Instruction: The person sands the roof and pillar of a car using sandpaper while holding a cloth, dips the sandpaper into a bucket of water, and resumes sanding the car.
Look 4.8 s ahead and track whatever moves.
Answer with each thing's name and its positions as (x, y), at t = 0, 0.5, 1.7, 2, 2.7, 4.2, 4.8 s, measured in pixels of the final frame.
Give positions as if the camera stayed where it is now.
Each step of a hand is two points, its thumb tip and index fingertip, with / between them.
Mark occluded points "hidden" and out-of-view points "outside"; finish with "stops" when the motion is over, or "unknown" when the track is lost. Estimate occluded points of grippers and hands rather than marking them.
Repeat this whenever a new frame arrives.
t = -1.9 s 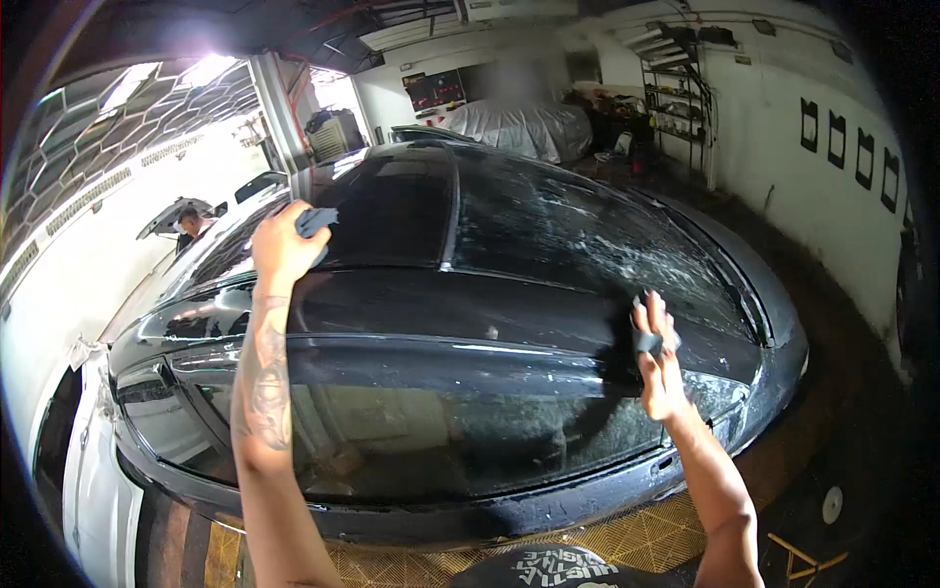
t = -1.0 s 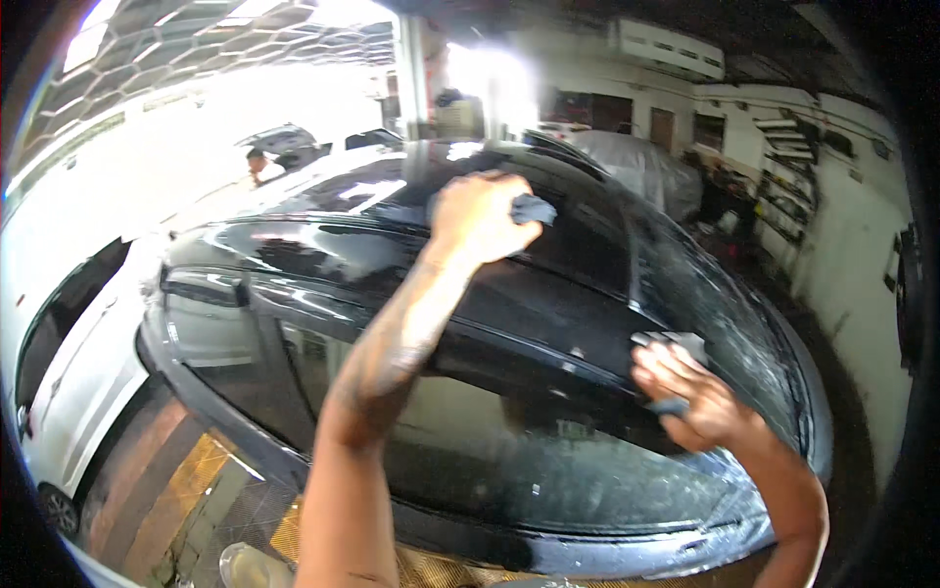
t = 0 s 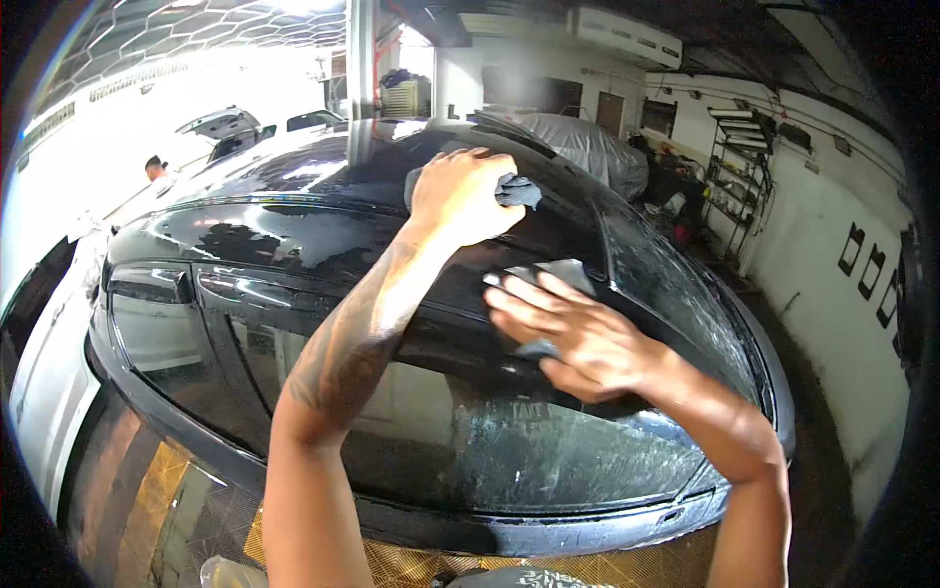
blue-gray cloth: (511, 191) (505, 193) (500, 200) (494, 200) (597, 290) (649, 286) (641, 283)
gray sandpaper sheet: (543, 298) (590, 315) (643, 325) (645, 328) (693, 379) (743, 433) (743, 447)
left hand: (512, 208)/(504, 178) (507, 209)/(498, 177) (502, 210)/(499, 187) (495, 209)/(495, 182) (591, 306)/(609, 276) (644, 299)/(653, 276) (633, 293)/(646, 269)
right hand: (563, 371)/(514, 317) (593, 380)/(554, 321) (640, 373)/(617, 318) (640, 370)/(624, 316) (680, 391)/(701, 359) (731, 433)/(746, 428) (733, 443)/(738, 438)

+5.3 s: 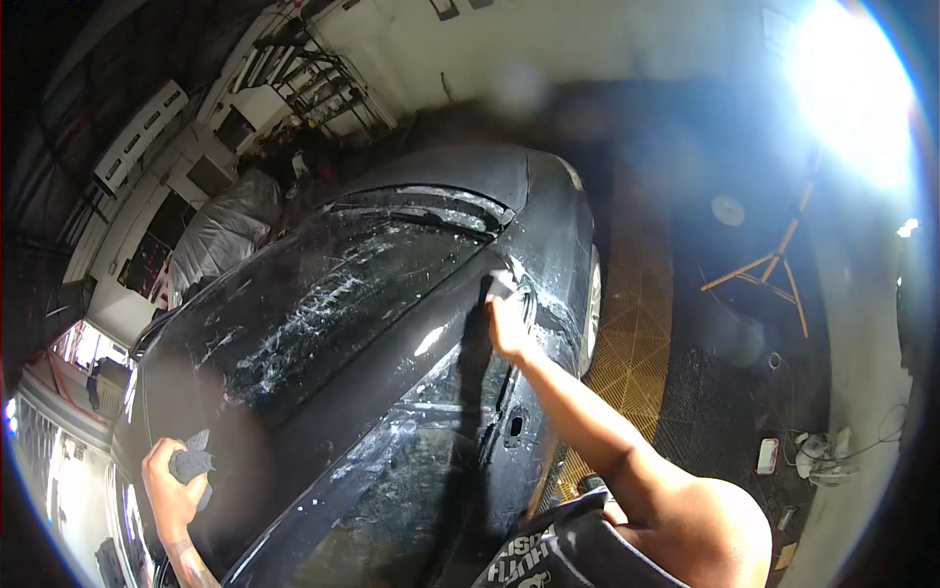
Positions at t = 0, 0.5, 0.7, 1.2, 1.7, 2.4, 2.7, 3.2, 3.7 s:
blue-gray cloth: (191, 463) (192, 460) (191, 466) (189, 466) (195, 458) (342, 416) (394, 342) (179, 458) (189, 453)
gray sandpaper sheet: (499, 285) (502, 286) (468, 299) (472, 273) (491, 252) (502, 278) (496, 291) (438, 337) (500, 288)
left hand: (198, 469)/(180, 455) (200, 472)/(180, 454) (199, 473)/(179, 457) (198, 474)/(179, 457) (199, 472)/(181, 457) (368, 437)/(360, 406) (408, 357)/(403, 333) (189, 450)/(178, 446) (195, 454)/(182, 443)
right hand: (481, 305)/(494, 280) (490, 295)/(492, 281) (457, 295)/(486, 272) (467, 285)/(466, 259) (464, 279)/(463, 260) (485, 297)/(484, 277) (470, 322)/(477, 281) (448, 338)/(447, 299) (494, 304)/(494, 299)

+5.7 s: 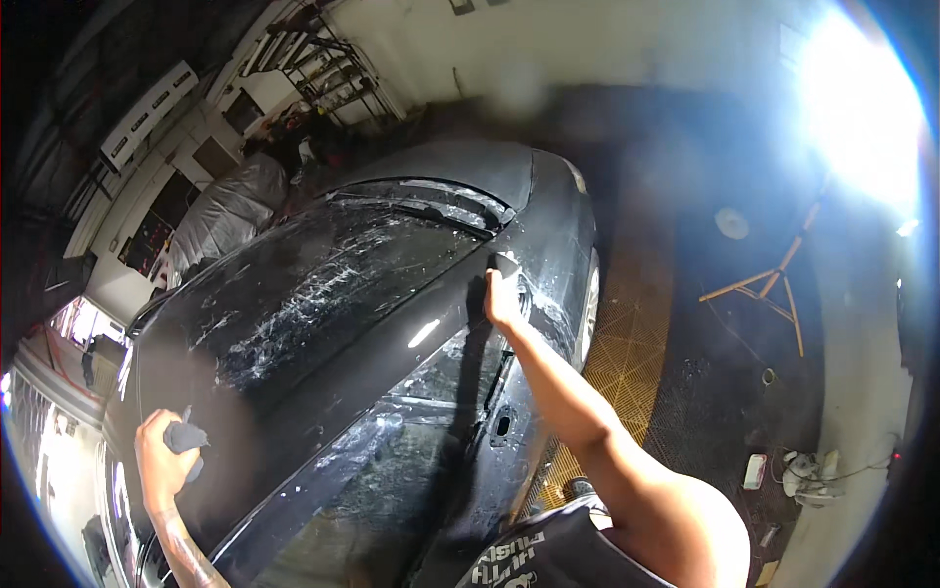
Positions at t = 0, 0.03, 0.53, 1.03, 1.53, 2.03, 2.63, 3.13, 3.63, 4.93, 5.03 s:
blue-gray cloth: (185, 438) (185, 436) (186, 432) (186, 436) (189, 435) (186, 439) (193, 428) (193, 434) (206, 423) (237, 418) (278, 426)
gray sandpaper sheet: (504, 266) (503, 265) (507, 276) (503, 283) (498, 282) (456, 326) (476, 267) (420, 329) (428, 325) (428, 321) (384, 361)
left hand: (194, 446)/(178, 431) (194, 444)/(179, 430) (194, 442)/(180, 427) (194, 446)/(178, 430) (195, 444)/(182, 429) (194, 446)/(181, 432) (200, 439)/(185, 423) (199, 443)/(184, 426) (212, 438)/(196, 413) (248, 428)/(224, 409) (285, 430)/(264, 410)
right hand: (476, 287)/(484, 258) (476, 288)/(486, 259) (486, 297)/(487, 279) (484, 308)/(481, 297) (472, 309)/(484, 275) (453, 357)/(452, 310) (466, 296)/(454, 266) (431, 351)/(407, 311) (426, 344)/(407, 303) (415, 358)/(397, 310) (396, 378)/(373, 333)

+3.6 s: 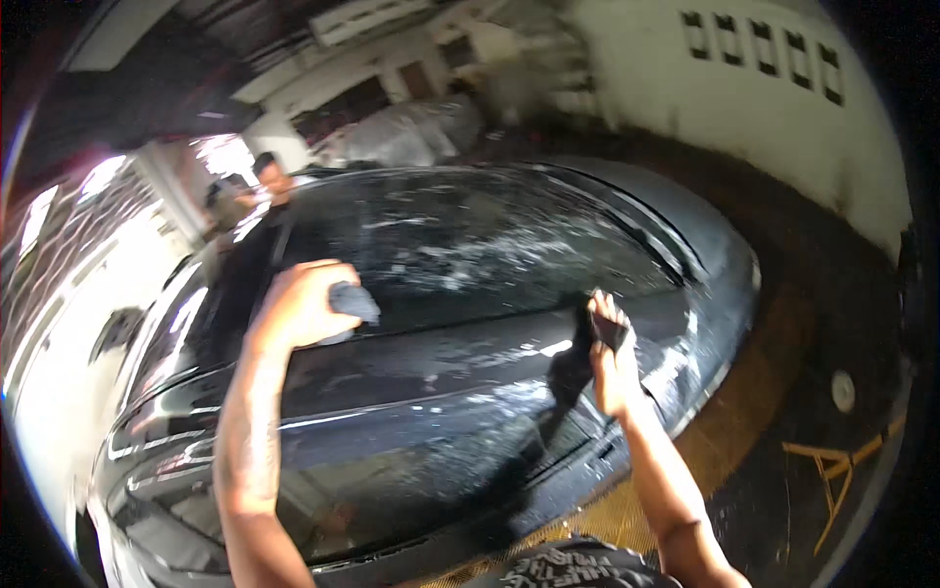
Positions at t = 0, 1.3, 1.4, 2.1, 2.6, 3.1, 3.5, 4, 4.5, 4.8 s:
blue-gray cloth: (350, 303) (399, 317) (436, 346) (274, 305) (293, 306) (302, 301) (281, 308) (273, 311) (268, 314) (267, 316)
gray sandpaper sheet: (609, 329) (619, 326) (561, 340) (521, 342) (540, 335) (614, 332) (535, 356) (622, 331) (574, 348) (599, 340)
left hand: (347, 320)/(345, 289) (402, 331)/(393, 301) (438, 352)/(435, 324) (291, 310)/(277, 294) (298, 317)/(289, 292) (301, 317)/(294, 292) (290, 314)/(277, 297) (280, 314)/(267, 298) stops
right hand: (600, 344)/(601, 300) (593, 351)/(593, 301) (565, 360)/(563, 310) (538, 366)/(515, 311) (571, 362)/(538, 320) (578, 360)/(569, 328) (540, 383)/(543, 328) (589, 358)/(594, 322) (574, 367)/(576, 326) (609, 344)/(616, 307)

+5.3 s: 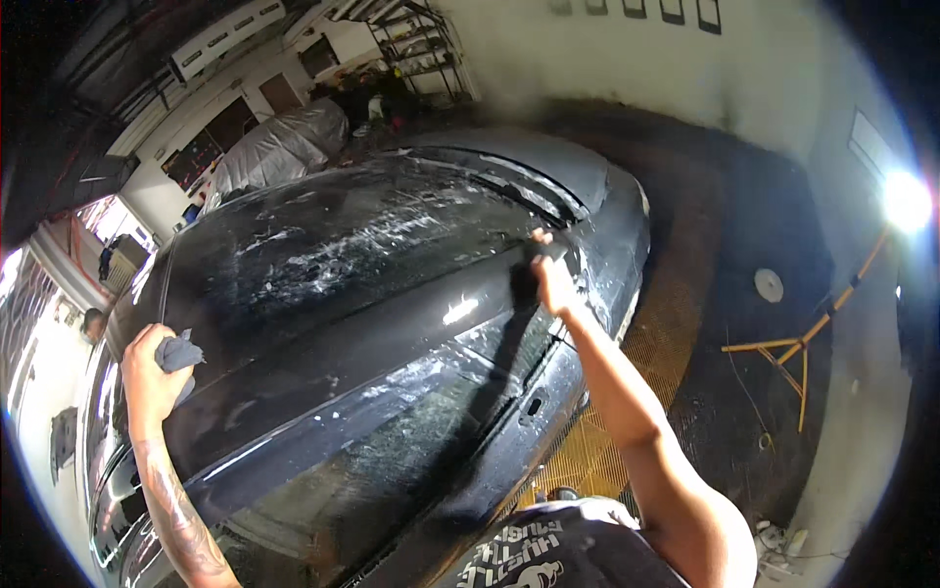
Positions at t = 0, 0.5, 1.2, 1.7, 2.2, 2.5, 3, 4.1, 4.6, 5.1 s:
blue-gray cloth: (176, 354) (183, 350) (184, 353) (184, 356) (195, 348) (178, 361) (359, 344) (142, 376) (144, 378) (134, 386)
gray sandpaper sheet: (546, 250) (443, 311) (346, 348) (467, 285) (365, 339) (436, 304) (508, 287) (313, 385) (362, 358) (382, 357)
left hand: (185, 357)/(170, 345) (193, 360)/(178, 340) (196, 360)/(179, 341) (194, 365)/(178, 344) (202, 361)/(187, 338) (194, 366)/(174, 344) (357, 358)/(361, 333) (151, 371)/(140, 363) (149, 377)/(138, 366) (142, 380)/(133, 374)
right hand: (528, 270)/(521, 247) (458, 338)/(415, 300) (392, 378)/(333, 346) (471, 313)/(423, 294) (387, 363)/(339, 343) (447, 338)/(397, 315) (505, 311)/(479, 277) (362, 425)/(300, 405) (389, 413)/(326, 387) (403, 400)/(373, 337)

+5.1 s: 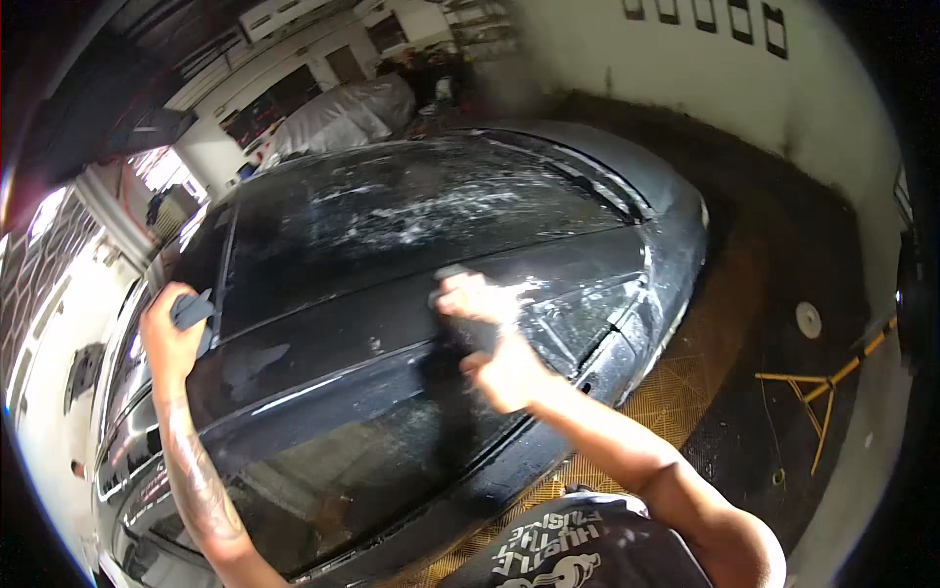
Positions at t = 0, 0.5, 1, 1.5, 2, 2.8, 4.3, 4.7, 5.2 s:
blue-gray cloth: (191, 312) (182, 318) (188, 312) (192, 312) (209, 303) (214, 296) (138, 347) (144, 343) (171, 409)
gray sandpaper sheet: (467, 312) (504, 286) (602, 258) (554, 264) (473, 293) (346, 321) (254, 376) (200, 395) (274, 372)
left hand: (200, 307)/(192, 299) (191, 312)/(184, 305) (193, 310)/(187, 301) (199, 309)/(192, 299) (213, 307)/(200, 293) (218, 299)/(204, 284) (143, 351)/(128, 342) (148, 349)/(133, 335) (180, 410)/(160, 395)
right hand: (481, 357)/(462, 292) (505, 323)/(500, 269) (576, 284)/(578, 265) (559, 295)/(535, 251) (492, 330)/(436, 304) (386, 364)/(311, 344) (293, 421)/(236, 396) (241, 437)/(191, 412) (314, 416)/(267, 364)

